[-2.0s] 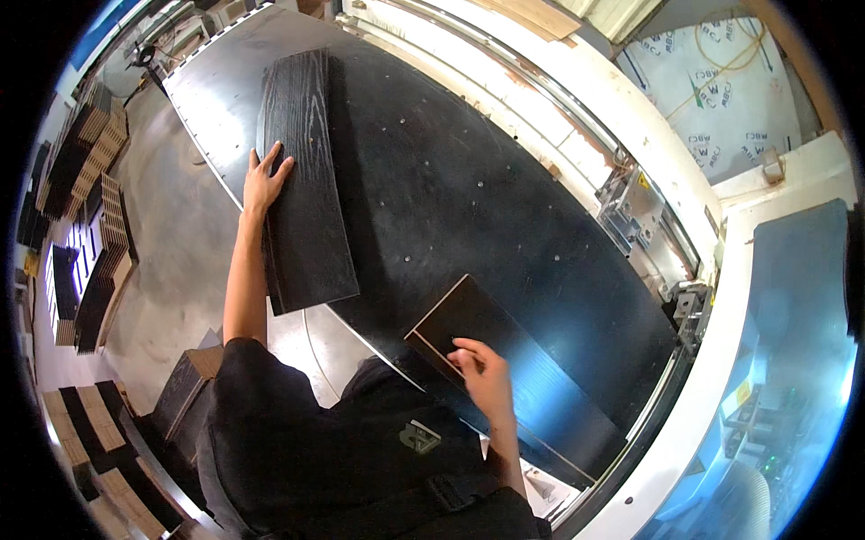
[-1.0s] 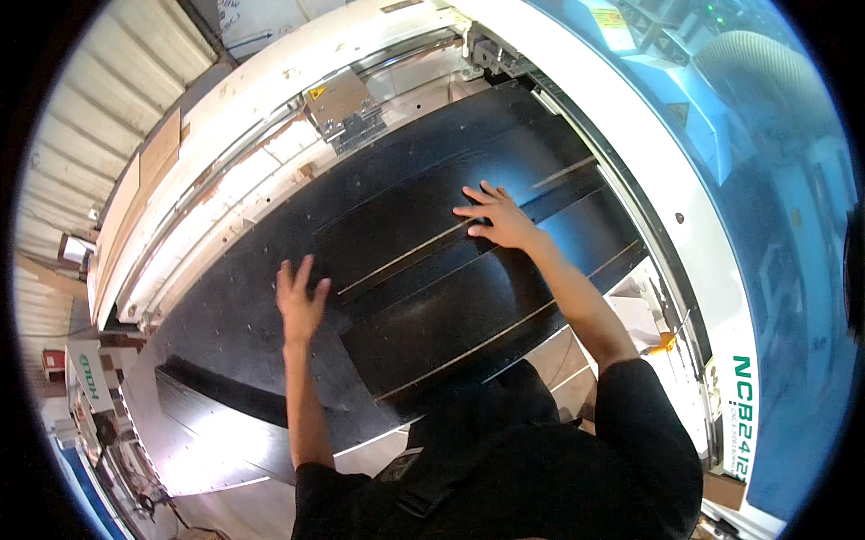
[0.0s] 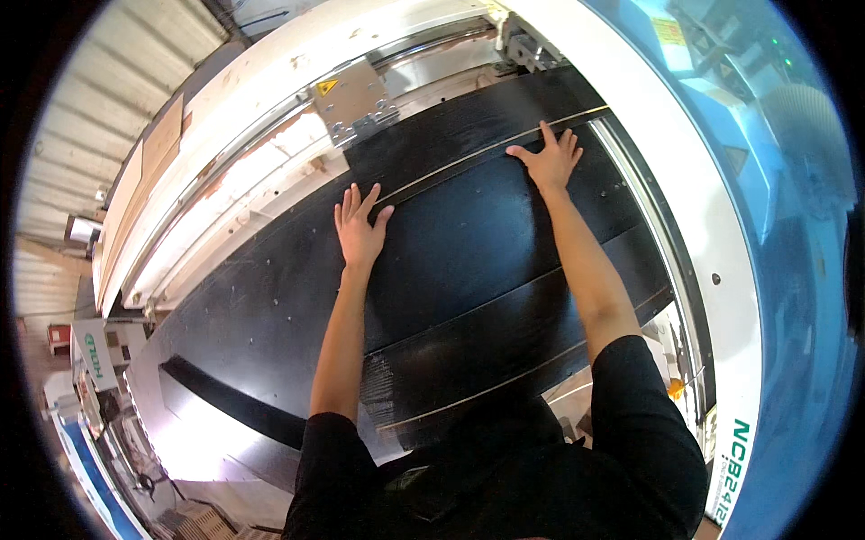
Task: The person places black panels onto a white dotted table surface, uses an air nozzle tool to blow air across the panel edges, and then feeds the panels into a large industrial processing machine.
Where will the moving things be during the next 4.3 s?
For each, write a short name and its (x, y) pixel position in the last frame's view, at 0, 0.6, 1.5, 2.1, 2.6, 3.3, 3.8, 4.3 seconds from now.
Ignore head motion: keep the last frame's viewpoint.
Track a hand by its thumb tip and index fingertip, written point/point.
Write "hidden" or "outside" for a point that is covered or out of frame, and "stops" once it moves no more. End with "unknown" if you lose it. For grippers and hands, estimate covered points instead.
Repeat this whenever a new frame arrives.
narrow black wood plank: (470, 128) (455, 134) (440, 139) (501, 117) (484, 211) hidden hidden hidden
left hand: (391, 207)/(377, 185) (397, 207)/(356, 188) (395, 203)/(354, 183) (403, 252)/(363, 226) outside outside/(310, 532) (416, 533)/(418, 529) outside/(340, 539)
right hand: (504, 150)/(544, 122) (508, 151)/(544, 118) (510, 147)/(544, 114) (516, 122)/(534, 119) (410, 322)/(408, 309) (340, 520)/(335, 516) outside (270, 478)/(268, 475)

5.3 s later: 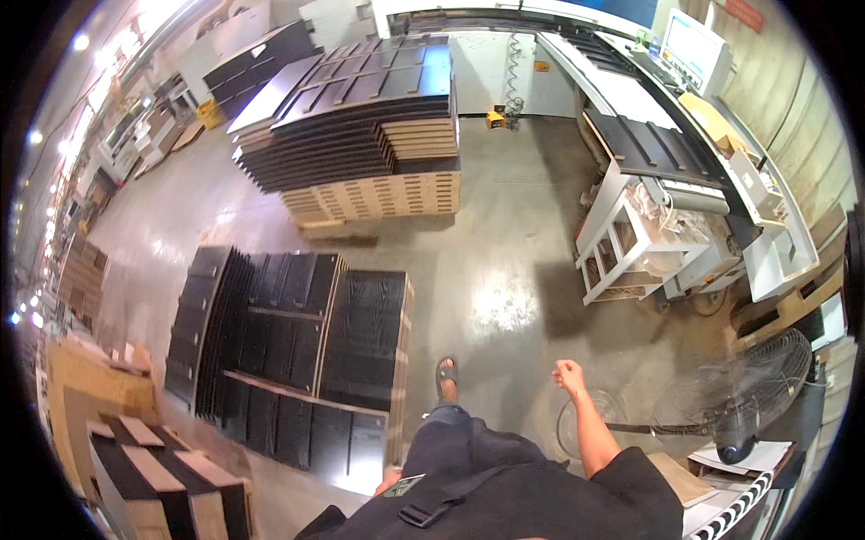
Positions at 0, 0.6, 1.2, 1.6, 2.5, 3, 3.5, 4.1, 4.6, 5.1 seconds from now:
air blow gun with coiled hose: hidden (516, 0) (516, 0) (516, 0) (516, 0) (534, 29) (543, 32) (559, 39) (566, 42) (576, 46)
left hand: (408, 464)/(408, 465) (422, 217)/(422, 221) (451, 211)/(448, 218) (471, 111)/(470, 115) (512, 6)/outside (538, 30)/(537, 35) (545, 32)/(543, 38) (562, 40)/(557, 45) (568, 42)/(562, 47) (575, 44)/(569, 48)
right hand: (555, 361)/(553, 362) (545, 322)/(542, 328) (543, 160)/(542, 164) (534, 114)/(532, 115) (564, 61)/(563, 61) (570, 63)/(570, 63) (568, 62)/(568, 63) (585, 60)/(586, 60) (593, 63)/(595, 63) (589, 61)/(600, 61)

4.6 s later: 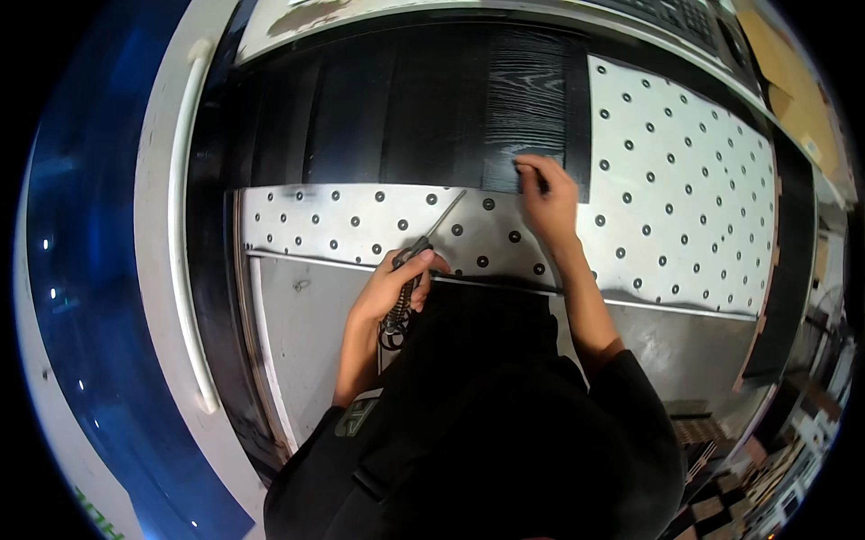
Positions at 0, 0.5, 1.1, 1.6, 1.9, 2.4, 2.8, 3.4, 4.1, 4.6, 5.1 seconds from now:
air blow gun with coiled hose: (416, 250) (497, 249) (529, 234) (528, 182) (472, 237) (398, 250) (323, 248) (341, 290) (335, 305) (249, 277) (338, 289)
black panel with cross battens: (419, 111) (425, 109) (458, 148) (475, 168) (461, 167) (444, 154) stops
left hand: (430, 250)/(446, 274) (520, 273)/(485, 270) (546, 248)/(512, 249) (551, 198)/(524, 213) (483, 242)/(467, 259) (406, 256)/(412, 271) (340, 242)/(358, 256) (351, 303)/(369, 304) (343, 313)/(356, 316) (259, 266)/(276, 280) (346, 294)/(364, 288)
right hand: (524, 169)/(520, 158) (444, 141)/(461, 105) (495, 216)/(514, 189) (548, 230)/(557, 208) (566, 206)/(574, 192) (481, 164)/(480, 153) (485, 160)/(486, 151) (498, 155)/(495, 146) stops

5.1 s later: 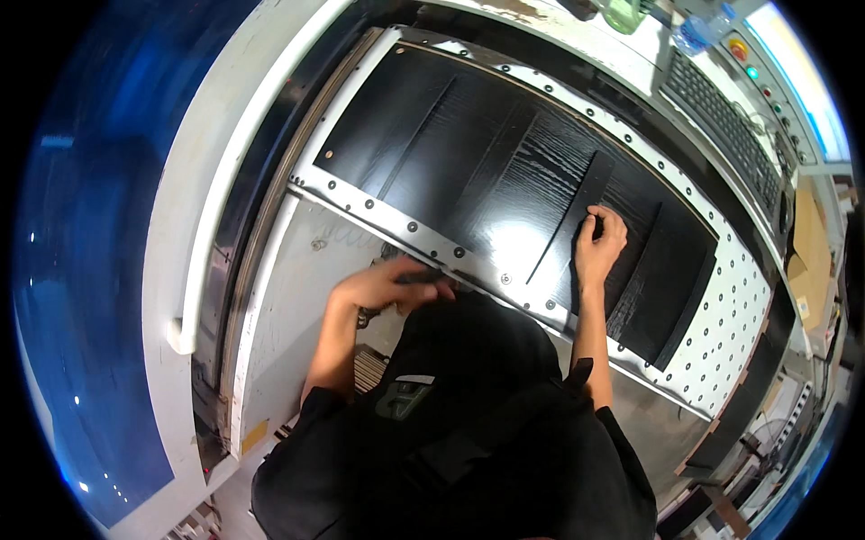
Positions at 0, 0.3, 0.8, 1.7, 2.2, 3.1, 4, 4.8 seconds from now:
air blow gun with coiled hose: (422, 277) (396, 260) (166, 218) (196, 231) stops
black panel with cross battens: (520, 182) (520, 182) (520, 182) (534, 197) (537, 231) (650, 343) (682, 399) (713, 395)
left hand: (431, 285)/(443, 286) (408, 280)/(422, 276) (173, 199)/(177, 192) (372, 154)/(346, 138) (378, 160)/(353, 143) (563, 259)/(544, 231) (722, 342)/(730, 321) (763, 326)/(773, 311)
right hand: (590, 217)/(590, 211) (592, 218)/(591, 211) (597, 232)/(595, 226) (664, 306)/(681, 316) (626, 365)/(644, 373) (685, 459)/(680, 459) (631, 511)/(623, 509) (663, 493)/(654, 493)

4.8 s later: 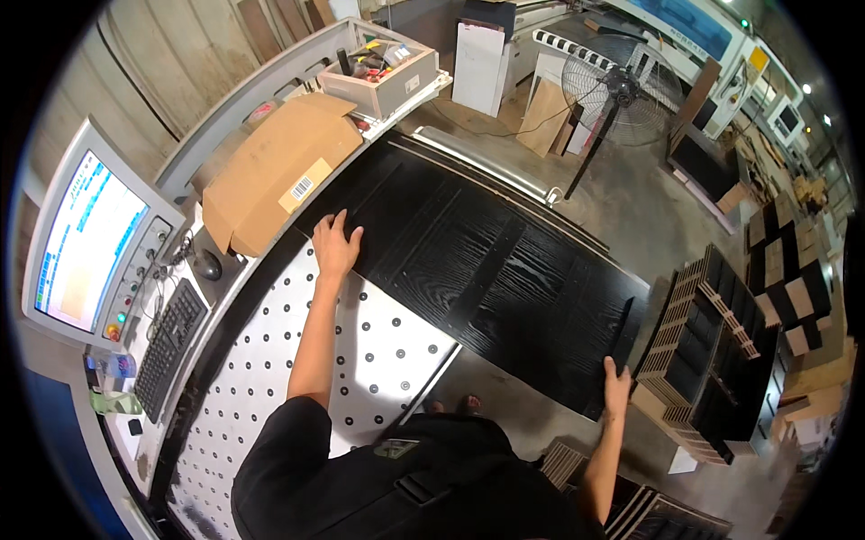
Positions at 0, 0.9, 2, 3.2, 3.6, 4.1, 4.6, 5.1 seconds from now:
black panel with cross battens: (480, 277) (463, 257) (466, 263) hidden hidden (540, 415) stops
left hand: (362, 232)/(345, 215) (399, 247)/(387, 226) (348, 361)/(333, 343) outside outside outside outside outside
right hand: (609, 357)/(615, 356) (573, 317)/(583, 311) (578, 307)/(577, 301) (285, 478)/(277, 470) outside outside unknown

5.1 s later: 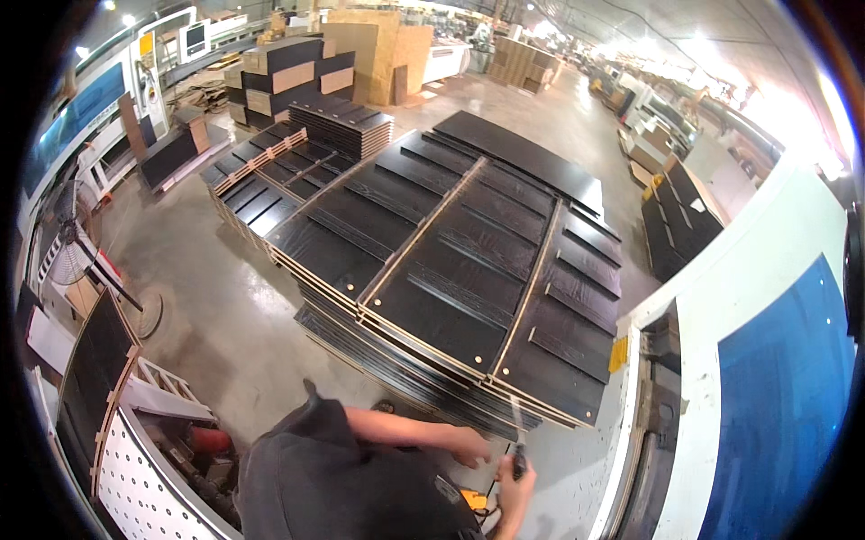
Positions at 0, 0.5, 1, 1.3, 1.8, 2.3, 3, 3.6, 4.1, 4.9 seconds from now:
air blow gun with coiled hose: (519, 462) (491, 379) (538, 446) (500, 479) outside outside stops
black panel with cross battens: (574, 304) (574, 304) (574, 304) (574, 304) (574, 304) (574, 304) (575, 310) (574, 371) (553, 405) (497, 472)
left hand: (471, 468)/(482, 461) (416, 353)/(420, 345) (480, 337)/(487, 322) (503, 375)/(517, 356) (503, 368)/(512, 349) (507, 365)/(519, 346) (545, 354)/(555, 340) (532, 466)/(550, 454) (551, 353)/(568, 328) (546, 363)/(558, 348)
right hand: (505, 455)/(507, 457) (481, 381)/(489, 385) (521, 449)/(517, 456) (476, 480)/(475, 479) outside outside outside (535, 507)/(526, 503) outside outside

